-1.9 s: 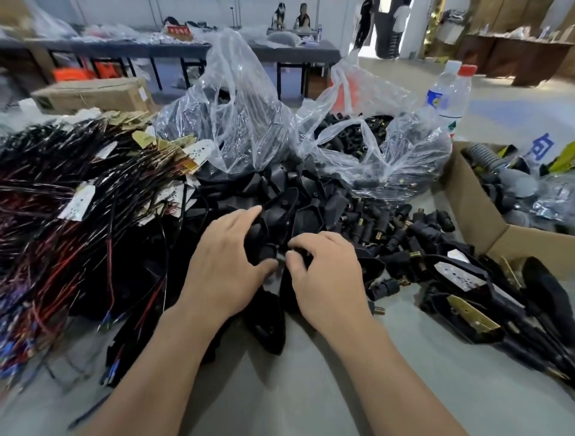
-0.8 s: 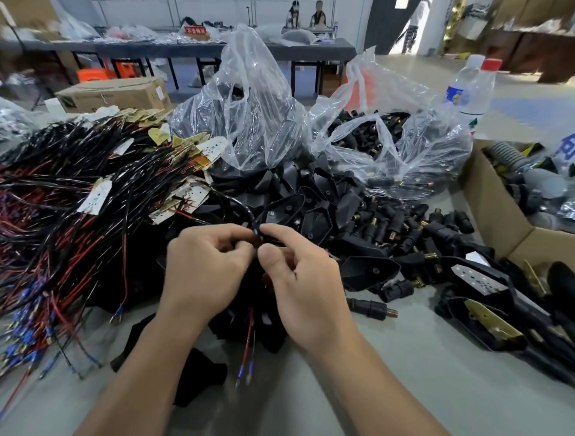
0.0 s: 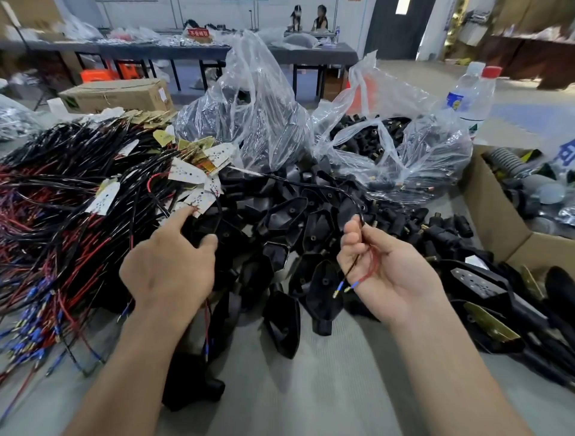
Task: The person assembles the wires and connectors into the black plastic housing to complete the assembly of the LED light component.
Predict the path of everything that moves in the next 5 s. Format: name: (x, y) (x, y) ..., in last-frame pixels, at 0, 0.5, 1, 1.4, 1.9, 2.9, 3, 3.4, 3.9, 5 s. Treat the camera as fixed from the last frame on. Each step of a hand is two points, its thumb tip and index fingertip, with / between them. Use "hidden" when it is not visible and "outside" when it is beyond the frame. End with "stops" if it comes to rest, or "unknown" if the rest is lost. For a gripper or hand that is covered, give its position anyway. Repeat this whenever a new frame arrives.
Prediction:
black cable with white LED board and blue-tipped leads: (328, 188) (375, 177) (366, 212) (373, 217) (372, 221) (379, 231) (380, 231) (383, 227) (367, 232) (390, 232)
black plastic lamp housing: hidden hidden hidden hidden (259, 260) (283, 239) (285, 241) (286, 249) (294, 253) (302, 255)
left hand: (213, 226)/(189, 198) (202, 206)/(133, 168) (309, 250)/(328, 240) (267, 225)/(273, 225) (255, 249)/(252, 250) (261, 242)/(260, 235) (261, 242)/(263, 235) (254, 230)/(259, 235) (279, 241)/(290, 239) (278, 237)/(283, 230)
right hand: (352, 226)/(350, 220) (365, 203)/(342, 195) (325, 223)/(321, 221) (333, 231)/(328, 229) (328, 238)/(322, 234) (317, 246)/(295, 238) (325, 244)/(303, 235) (340, 249)/(313, 243) (312, 252)/(300, 249) (339, 255)/(315, 243)

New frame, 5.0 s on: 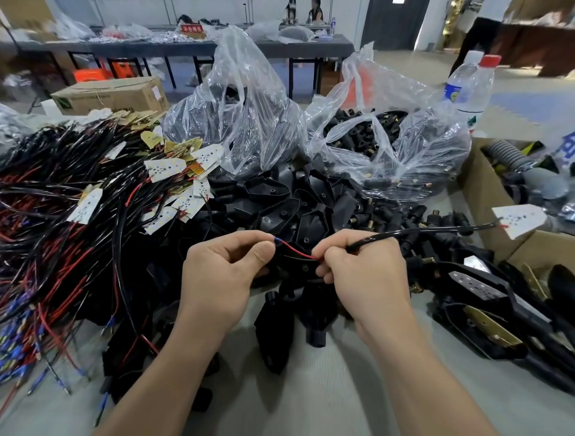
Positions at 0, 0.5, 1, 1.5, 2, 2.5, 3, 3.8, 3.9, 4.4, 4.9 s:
black cable with white LED board and blue-tipped leads: (386, 236) (395, 232) (389, 233) (390, 235) (386, 235) (386, 238) (374, 248) (317, 216) (320, 219) (333, 240) (329, 215)
black plastic lamp housing: (295, 261) (286, 251) (286, 256) (298, 247) (290, 248) (293, 244) (307, 245) (281, 248) (274, 258) (306, 261) (311, 250)
left hand: (270, 242)/(274, 236) (254, 233)/(261, 229) (254, 234)/(257, 230) (273, 246)/(277, 234) (265, 243)/(270, 235) (274, 248)/(278, 237) (292, 260)/(290, 241) (215, 244)/(214, 227) (219, 245)/(221, 224) (246, 241)/(245, 220) (245, 252)/(269, 246)
right hand: (333, 260)/(307, 248) (341, 257)/(314, 250) (343, 263)/(314, 257) (343, 255)/(327, 248) (303, 261)/(300, 244) (312, 253)/(296, 241) (299, 252)/(295, 261) (345, 248)/(339, 226) (344, 246)/(339, 219) (283, 292)/(281, 256) (281, 276)/(293, 235)

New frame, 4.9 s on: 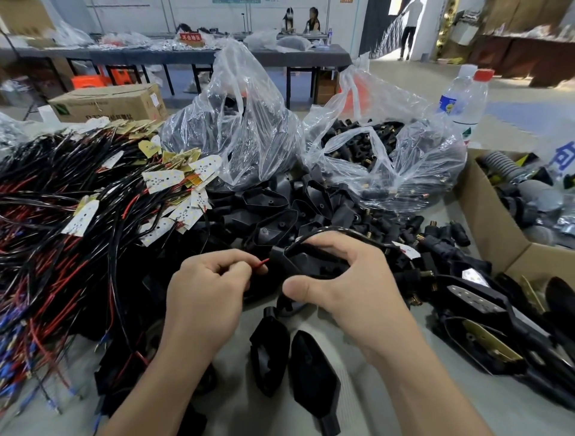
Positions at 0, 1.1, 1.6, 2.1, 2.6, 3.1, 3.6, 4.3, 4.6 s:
black cable with white LED board and blue-tipped leads: (328, 229) (338, 331) (318, 385) (348, 347) (343, 349) (347, 356) (303, 270) (281, 257) (345, 344)
black plastic lamp housing: (310, 265) (356, 265) (314, 317) (305, 260) (283, 268) (275, 277) (269, 271) (255, 253) (252, 262)
left hand: (242, 266)/(267, 259) (295, 293)/(315, 288) (275, 264)/(281, 252) (280, 262)/(291, 248) (280, 272)/(280, 220) (266, 265)/(268, 245) (263, 281)/(259, 247) (246, 248)/(265, 247) (255, 261)/(262, 254)
right hand: (279, 292)/(291, 249) (371, 280)/(356, 243) (317, 346)/(269, 293) (305, 277)/(295, 240) (299, 272)/(275, 243) (281, 277)/(270, 264) (314, 283)/(292, 260) (287, 264)/(273, 263) (385, 240)/(367, 224)

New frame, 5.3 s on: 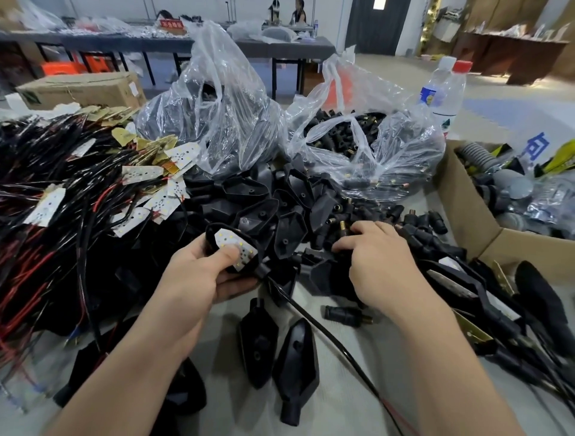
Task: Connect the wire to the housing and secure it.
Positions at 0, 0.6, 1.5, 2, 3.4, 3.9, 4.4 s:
black cable with white LED board and blue-tipped leads: (325, 333) (268, 252) (284, 261) (248, 274) (220, 299) (224, 298) (219, 305)
black plastic lamp housing: (234, 249) (171, 242) (180, 270) (157, 281) (116, 336) (124, 336) (114, 343)
black cylindrical stem with brass thread: (346, 245) (358, 226) (405, 229) (436, 214) (366, 279) (385, 254) (376, 256)
left hand: (234, 247)/(245, 240) (183, 243)/(173, 218) (365, 300)/(373, 287) (343, 256)/(360, 253) (311, 237)/(330, 220) (342, 251)/(356, 239) (345, 249)/(354, 243)
right hand: (352, 261)/(328, 246) (347, 234)/(369, 221) (408, 218)/(396, 216) (445, 207)/(448, 197) (334, 285)/(336, 280) (352, 243)/(355, 254) (365, 224)/(366, 252)

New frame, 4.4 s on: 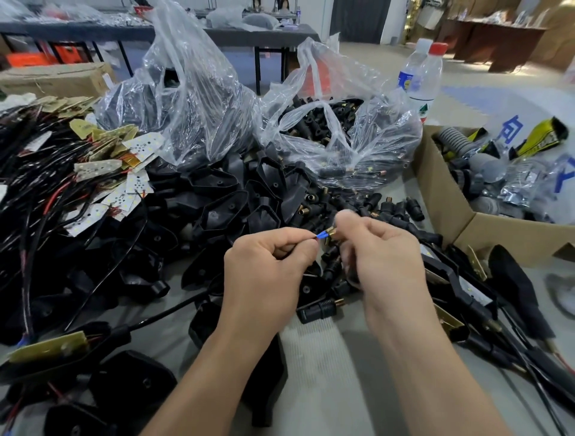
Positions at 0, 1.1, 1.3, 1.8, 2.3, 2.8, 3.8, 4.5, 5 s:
black plastic lamp housing: (58, 354) (57, 358) (55, 360) (58, 358) (70, 354) (73, 353) (74, 352) (71, 353) (61, 359)
black cylindrical stem with brass thread: (346, 247) (342, 237) (341, 236) (331, 238) (331, 232) (330, 233) (330, 236) stops
left hand: (315, 241)/(322, 235) (315, 235)/(318, 227) (313, 234)/(317, 228) (307, 232)/(313, 231) (315, 231)/(315, 218) (302, 234)/(312, 229) (287, 223)/(287, 195) (296, 236)/(307, 226) (300, 241)/(313, 234)
right hand: (334, 215)/(336, 244) (349, 236)/(344, 224) (346, 239)/(344, 224) (339, 242)/(336, 225) (338, 233)/(337, 219) (335, 235)/(333, 221) (333, 242)/(331, 224) (331, 244)/(330, 224) (331, 248)/(326, 231)

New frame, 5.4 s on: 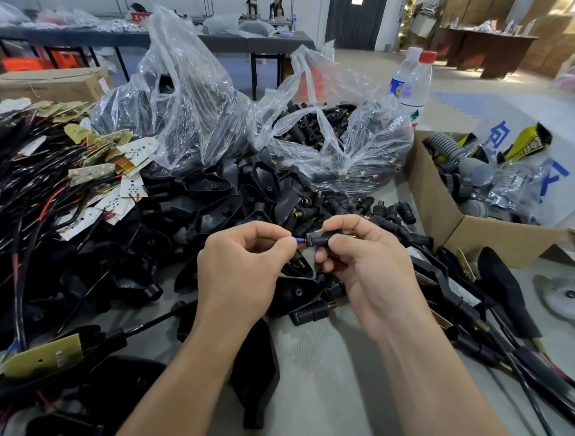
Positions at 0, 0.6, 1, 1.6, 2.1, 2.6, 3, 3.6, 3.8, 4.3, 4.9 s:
black cable with white LED board and blue-tipped leads: (169, 316) (170, 314) (171, 313) (168, 318) (164, 328) (165, 330) (169, 323) (169, 329) (169, 330) (172, 326) (179, 322)
black plastic lamp housing: (54, 361) (55, 360) (56, 361) (61, 356) (58, 359) (62, 359) (71, 358) (69, 358) (72, 357) (72, 357) (82, 356)
left hand: (292, 238)/(290, 228) (297, 242)/(296, 236) (298, 248)/(300, 242) (295, 243)/(296, 240) (295, 243)/(296, 237) (291, 236)/(290, 224) (290, 234)/(294, 222) (298, 241)/(300, 223) (305, 247)/(308, 228) (290, 247)/(292, 264) (302, 248)/(309, 236)
right hand: (326, 246)/(321, 227) (320, 248)/(318, 230) (324, 251)/(319, 234) (322, 245)/(327, 226) (316, 244)/(321, 229) (315, 239)/(325, 226) (324, 237)/(332, 222) (326, 239)/(334, 230) (329, 237)/(335, 232) (328, 242)/(333, 234) (331, 236)/(336, 230)

